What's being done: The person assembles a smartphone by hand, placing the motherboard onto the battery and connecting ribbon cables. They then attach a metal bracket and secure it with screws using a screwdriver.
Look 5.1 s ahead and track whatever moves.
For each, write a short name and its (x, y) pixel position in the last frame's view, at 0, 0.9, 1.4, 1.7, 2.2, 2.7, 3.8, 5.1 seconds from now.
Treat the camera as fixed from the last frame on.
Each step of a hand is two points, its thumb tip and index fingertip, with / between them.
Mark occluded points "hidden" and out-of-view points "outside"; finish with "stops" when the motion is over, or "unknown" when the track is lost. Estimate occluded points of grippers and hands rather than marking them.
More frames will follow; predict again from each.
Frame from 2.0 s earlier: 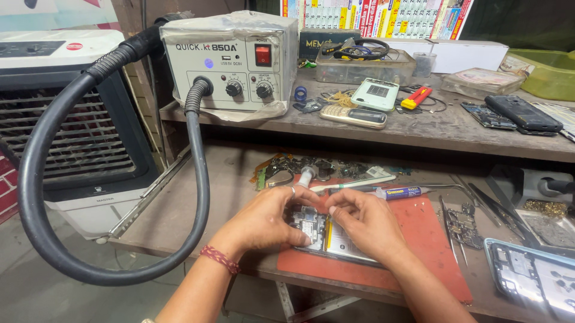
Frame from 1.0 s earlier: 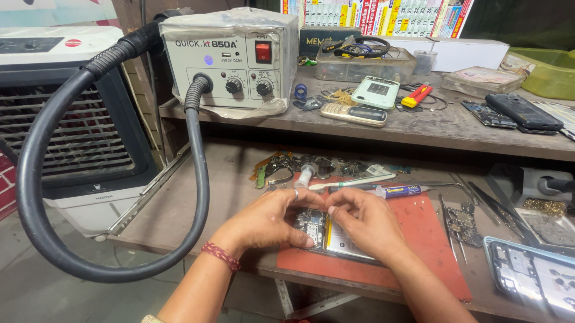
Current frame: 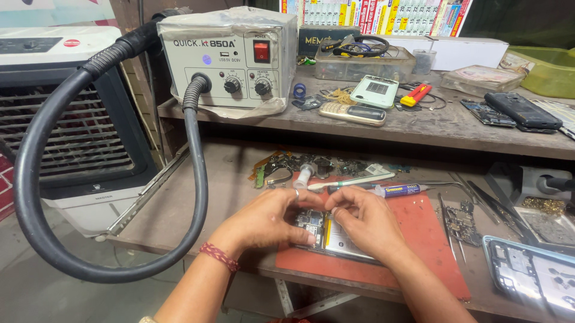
smartphone motherboard with silver shields: (310, 227) (310, 227) (309, 226) (309, 226) (304, 219) (316, 216) (307, 201) (307, 228)
left hand: (309, 245)/(321, 205) (309, 242)/(319, 209) (305, 240)/(314, 208) (304, 215)/(313, 196) (295, 199)/(305, 184) (310, 196)/(315, 177) (300, 190)/(297, 179) (303, 210)/(302, 203)
right hand: (335, 211)/(330, 207) (334, 210)/(331, 208) (334, 210)/(329, 208) (332, 210)/(327, 207) (329, 213)/(329, 209) (329, 215)/(318, 187) (331, 197)/(334, 178) (329, 200)/(329, 193)

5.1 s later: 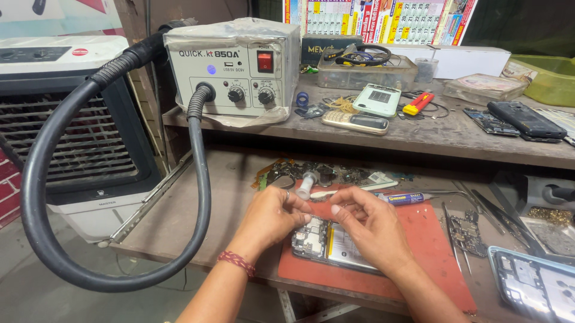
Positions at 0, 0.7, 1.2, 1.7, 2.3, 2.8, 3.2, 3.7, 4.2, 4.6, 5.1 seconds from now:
left hand: (307, 220)/(306, 212) (311, 257)/(319, 219) (305, 251)/(313, 219) (310, 249)/(317, 219) (309, 251)/(317, 223) (304, 257)/(316, 215) (305, 259)/(316, 220) (299, 238)/(310, 212) (292, 227)/(304, 207) (297, 241)/(305, 213) (297, 243)/(307, 213)
right hand: (334, 209)/(334, 202) (335, 210)/(334, 205) (334, 210)/(333, 206) (335, 212)/(334, 207) (335, 214)/(333, 209) (333, 215)/(333, 211) (334, 217)/(333, 213) (343, 218)/(328, 218) (345, 226)/(325, 228) (335, 227)/(326, 223) (338, 233)/(316, 237)

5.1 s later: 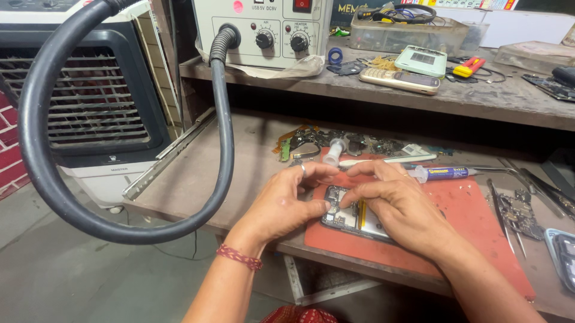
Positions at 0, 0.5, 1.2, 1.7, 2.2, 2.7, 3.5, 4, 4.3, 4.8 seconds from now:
left hand: (325, 210)/(336, 178) (328, 208)/(334, 176) (325, 207)/(335, 179) (325, 207)/(335, 183) (325, 206)/(336, 182) (319, 192)/(337, 181) (322, 194)/(340, 183) (314, 189)/(334, 175) stops
right hand: (370, 203)/(345, 206) (376, 203)/(350, 207) (375, 204)/(350, 215) (370, 207)/(343, 211) (366, 205)/(337, 208) (364, 201)/(343, 195) (363, 202)/(338, 196) (367, 197)/(343, 183) (368, 197)/(340, 182) (360, 201)/(339, 188)

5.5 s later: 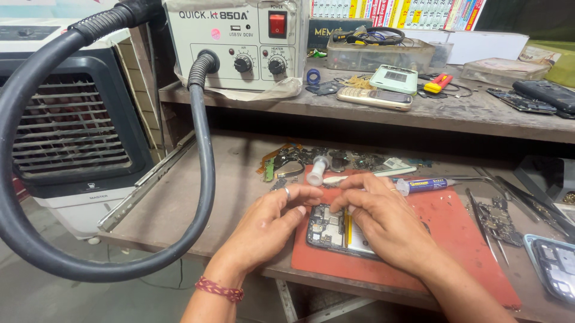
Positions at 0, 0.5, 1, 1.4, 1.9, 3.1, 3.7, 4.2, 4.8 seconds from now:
left hand: (301, 212)/(318, 196) (301, 212)/(317, 197) (309, 229)/(318, 199) (312, 225)/(318, 199) (305, 225)/(317, 201) (309, 225)/(319, 203) (308, 225)/(318, 202) (311, 226)/(320, 203) (323, 227)/(331, 206)
right hand: (349, 209)/(337, 211) (360, 212)/(342, 210) (361, 212)/(341, 212) (359, 215)/(339, 218) (360, 216)/(343, 223) (361, 217)/(343, 226) (364, 217)/(343, 223) (357, 222)/(344, 229) (360, 218)/(344, 224)

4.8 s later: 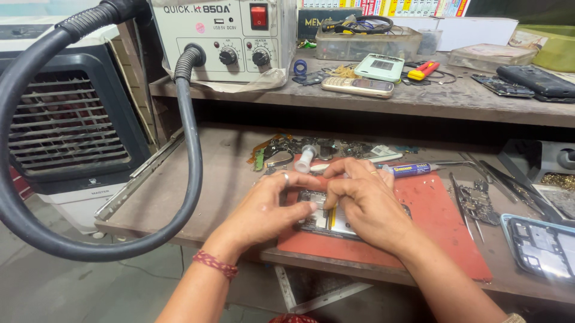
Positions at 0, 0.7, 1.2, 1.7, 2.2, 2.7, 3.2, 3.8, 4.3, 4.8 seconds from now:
left hand: (311, 211)/(319, 192) (323, 218)/(322, 189) (323, 209)/(322, 181) (321, 209)/(320, 182) (329, 210)/(321, 180) (326, 216)/(321, 174) (323, 216)/(322, 176) (323, 218)/(321, 194) (324, 219)/(324, 198) (324, 220)/(326, 194)
right hand: (347, 203)/(331, 209) (346, 195)/(331, 194) (347, 193)/(332, 199) (346, 201)/(331, 207) (345, 199)/(337, 208) (354, 191)/(339, 188) (353, 191)/(342, 193) (350, 193)/(339, 192) (350, 193)/(337, 193) (353, 193)/(342, 197)

